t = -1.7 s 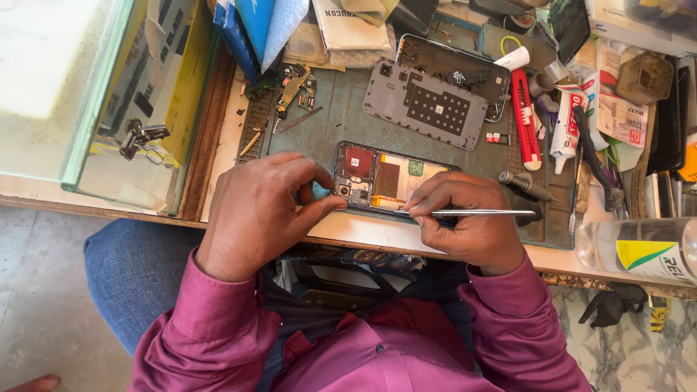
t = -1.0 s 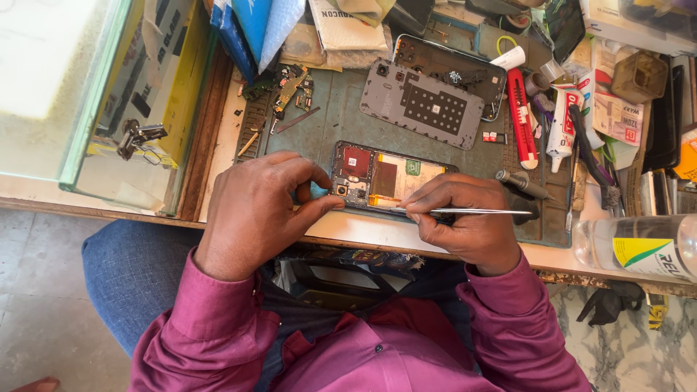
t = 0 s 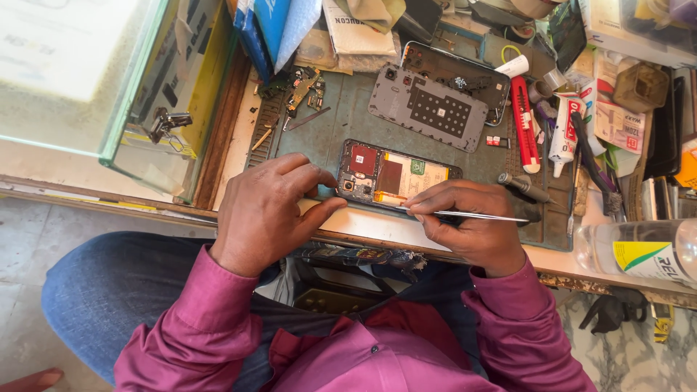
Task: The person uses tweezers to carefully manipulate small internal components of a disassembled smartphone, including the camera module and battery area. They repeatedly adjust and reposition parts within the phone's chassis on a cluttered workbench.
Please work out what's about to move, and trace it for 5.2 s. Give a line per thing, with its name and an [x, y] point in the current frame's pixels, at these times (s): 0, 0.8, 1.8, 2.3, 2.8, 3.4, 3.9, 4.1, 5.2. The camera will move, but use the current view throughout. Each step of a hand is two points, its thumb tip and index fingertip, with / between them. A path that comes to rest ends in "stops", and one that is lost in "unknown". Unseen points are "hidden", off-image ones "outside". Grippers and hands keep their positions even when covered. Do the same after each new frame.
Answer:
metal tweezers: [463, 215] [459, 222] [455, 215] [456, 216] [459, 216] [478, 211] [462, 210] [461, 212] [455, 216]
left hand: [342, 202]/[327, 189] [343, 205]/[325, 195] [344, 203]/[327, 193] [346, 203]/[329, 191] [354, 208]/[334, 185] [378, 273]/[364, 257] [345, 253]/[328, 237] [343, 265]/[337, 240] [333, 196]/[336, 179]
right hand: [424, 216]/[418, 209] [418, 221]/[413, 211] [422, 216]/[415, 206] [418, 216]/[414, 206] [416, 216]/[412, 204] [446, 222]/[436, 207] [421, 211]/[423, 198] [426, 218]/[422, 205] [425, 221]/[422, 209]

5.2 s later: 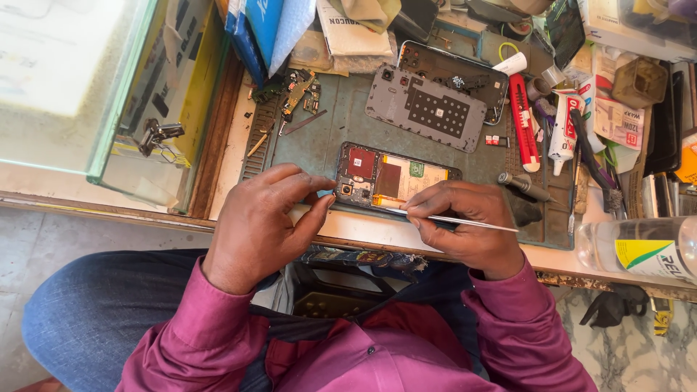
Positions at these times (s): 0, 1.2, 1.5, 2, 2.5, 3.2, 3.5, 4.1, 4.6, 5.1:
metal tweezers: [452, 220] [434, 225] [429, 231] [420, 248] [414, 249] [419, 246] [417, 241] [435, 239] [435, 234] [433, 241]
left hand: [327, 202]/[330, 184] [333, 206]/[327, 194] stops
right hand: [422, 225]/[418, 213] [404, 225]/[399, 216] [397, 225]/[395, 216] [383, 231]/[391, 229] [381, 229]/[389, 228] [384, 231]/[392, 227] [383, 223]/[391, 223] [397, 219]/[406, 216] [397, 229]/[403, 218] [393, 230]/[401, 224]

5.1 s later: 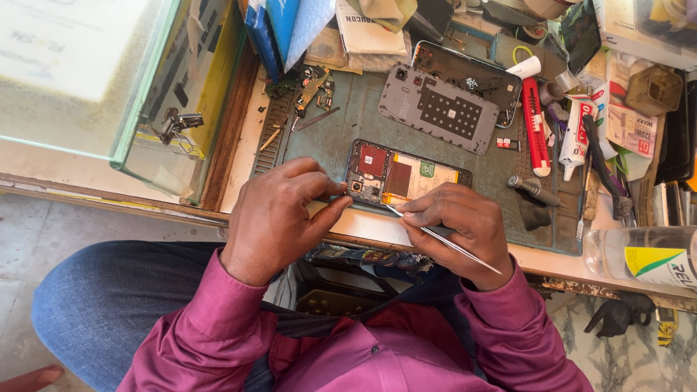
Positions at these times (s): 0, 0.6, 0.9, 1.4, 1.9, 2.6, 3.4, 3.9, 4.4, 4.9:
metal tweezers: [444, 240] [450, 233] [446, 233] [442, 233] [457, 233] [454, 236] [457, 235] [462, 253] [458, 231] [457, 228]
left hand: [346, 202]/[338, 193] [346, 201]/[336, 193] [346, 201]/[335, 194] [346, 201]/[337, 195] [345, 202]/[336, 193] [346, 201]/[336, 193] [351, 202]/[340, 190] [390, 261]/[377, 251] [376, 259]/[355, 244] [374, 248]/[357, 235]
right hand: [404, 227]/[413, 221] [410, 223]/[417, 217] [407, 225]/[413, 216] [405, 224]/[409, 217] [415, 223]/[426, 217] [412, 226]/[420, 218] [413, 225]/[425, 219] [417, 261]/[427, 250] [419, 226]/[422, 212] [414, 224]/[418, 215]

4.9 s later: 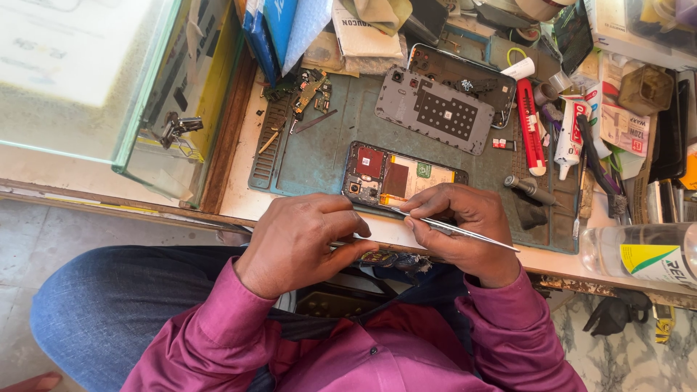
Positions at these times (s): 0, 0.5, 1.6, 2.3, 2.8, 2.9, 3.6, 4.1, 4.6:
metal tweezers: [454, 229] [451, 229] [467, 218] [448, 215] [445, 221] [438, 222] [436, 215] [422, 218] [430, 216]
left hand: [373, 250]/[356, 238] [370, 246]/[357, 237] [376, 290]/[348, 265] [344, 203]/[333, 190] stops
right hand: [412, 225]/[416, 217] [408, 221]/[416, 219] [420, 217]/[426, 204] [410, 218]/[411, 206] [411, 221]/[407, 209] [407, 220]/[405, 210] [402, 222]/[399, 209] [386, 217]/[385, 207] [392, 219]/[392, 205]

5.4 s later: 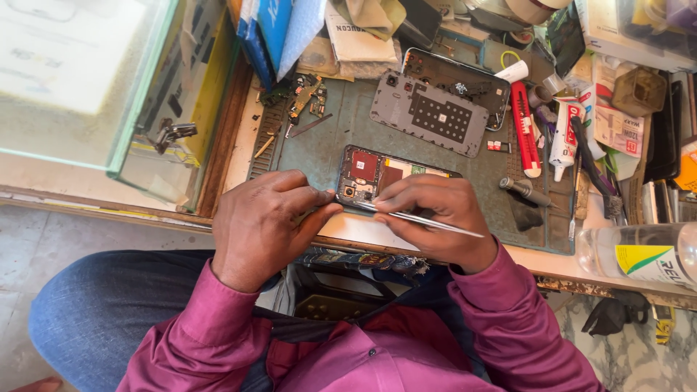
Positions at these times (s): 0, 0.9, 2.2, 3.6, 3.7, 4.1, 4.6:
metal tweezers: [421, 220] [419, 224] [390, 246] [408, 249] [403, 253] [392, 257] [403, 250]
opened smartphone chassis with exposed battery: [399, 185] [399, 185] [398, 188] [415, 186] stops
left hand: [338, 208]/[326, 201] [337, 209]/[325, 199] [320, 180]/[332, 135] [343, 188]/[360, 146] [345, 186]/[361, 145] [347, 193]/[359, 147] [351, 192]/[358, 145]
right hand: [383, 220]/[385, 208] [384, 222]/[385, 210] [353, 226]/[361, 217] [375, 227]/[384, 225] [370, 229]/[381, 226] [362, 225]/[369, 222] [371, 225]/[379, 222]

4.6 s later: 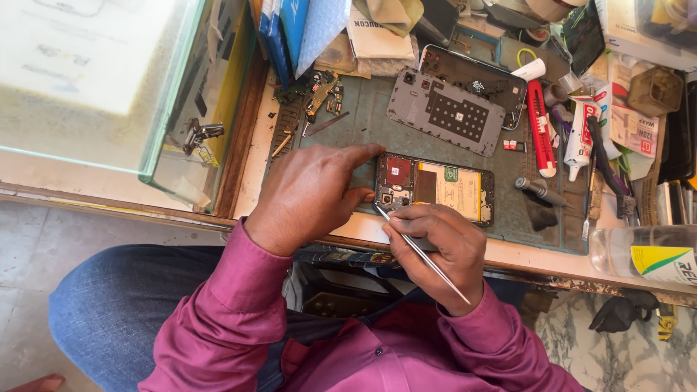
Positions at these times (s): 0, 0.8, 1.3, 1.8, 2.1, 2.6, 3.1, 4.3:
metal tweezers: [423, 255] [423, 254] [426, 249] [412, 242] [428, 245] [425, 242] [418, 238] [455, 231]
left hand: [369, 195]/[378, 147] [368, 195]/[376, 148] [368, 196]/[377, 148] [364, 195]/[376, 151] [368, 198]/[375, 152] [367, 197]/[376, 151] [365, 197]/[375, 153] [370, 293]/[369, 273]
right hand: [389, 228]/[399, 226] [389, 226]/[399, 221] [392, 219]/[400, 213] [380, 214]/[390, 209] [390, 218]/[399, 214] [387, 214]/[397, 210] [382, 210]/[391, 203] [417, 213]/[426, 196]

